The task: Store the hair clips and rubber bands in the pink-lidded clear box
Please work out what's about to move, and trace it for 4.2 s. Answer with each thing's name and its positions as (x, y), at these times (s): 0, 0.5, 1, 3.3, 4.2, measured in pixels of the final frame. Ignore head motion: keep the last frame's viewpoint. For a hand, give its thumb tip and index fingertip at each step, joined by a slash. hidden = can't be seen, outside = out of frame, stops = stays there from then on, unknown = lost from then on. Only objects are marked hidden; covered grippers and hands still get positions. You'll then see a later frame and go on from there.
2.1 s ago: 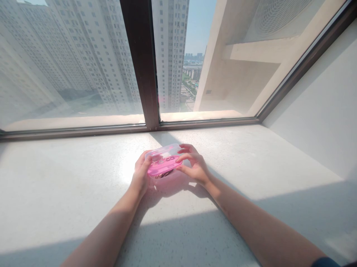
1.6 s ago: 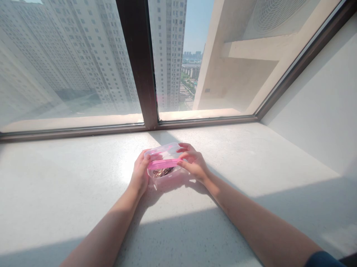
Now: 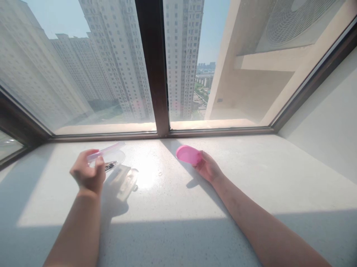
clear plastic box with hinged lid: (107, 159) (119, 165) (121, 166) (125, 145) (126, 143)
pink oval tray: (189, 155) (185, 159) (183, 162) (181, 165) (180, 162)
bunch of metal hair clips: (110, 165) (118, 169) (125, 172) (121, 171) (121, 171)
left hand: (100, 156)/(100, 152) (117, 167)/(115, 160) (120, 169)/(119, 162) (111, 132)/(114, 135) (185, 231)/(186, 236)
right hand: (200, 150)/(199, 155) (197, 153)/(197, 159) (195, 155)/(192, 159) (193, 158)/(190, 160) (192, 158)/(190, 161)

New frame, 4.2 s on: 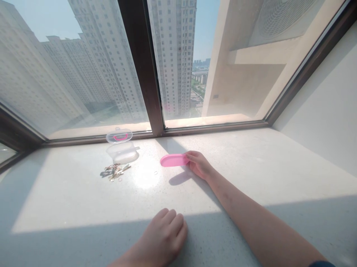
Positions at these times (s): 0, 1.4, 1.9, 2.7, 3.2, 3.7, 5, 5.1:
pink oval tray: (174, 160) (166, 168) (123, 163) (118, 164) stops
left hand: (181, 227)/(182, 232) (153, 170)/(157, 171) (109, 163)/(113, 162) (173, 145)/(175, 139) (182, 137)/(180, 135) (182, 135)/(180, 135) (150, 189)/(143, 174) (140, 190)/(128, 178)
right hand: (186, 155)/(185, 158) (176, 165)/(174, 155) (181, 157)/(178, 154) (181, 154)/(179, 154) (179, 155)/(178, 155) (181, 154)/(179, 154) stops

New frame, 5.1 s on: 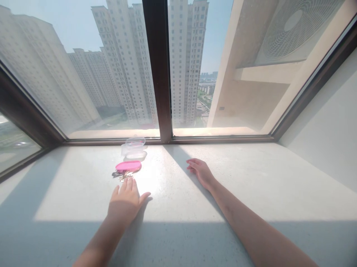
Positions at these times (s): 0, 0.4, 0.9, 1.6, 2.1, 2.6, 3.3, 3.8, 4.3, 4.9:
pink oval tray: (128, 167) (128, 167) (133, 161) stops
bunch of metal hair clips: (122, 175) (124, 177) (130, 171) (130, 175) (123, 181) stops
left hand: (146, 193)/(136, 180) (129, 177)/(117, 177) (137, 170)/(126, 165) (127, 178)/(128, 175) (153, 174)/(153, 175) (174, 176)/(165, 184) (174, 174)/(172, 182) (173, 173)/(171, 181) stops
right hand: (189, 162)/(186, 163) (189, 162)/(186, 163) (189, 162)/(187, 163) (189, 162)/(187, 163) (189, 163)/(188, 165) (188, 165)/(193, 174) (190, 164)/(193, 172) (190, 164)/(190, 175) (184, 168)/(187, 177) (182, 170)/(186, 179)

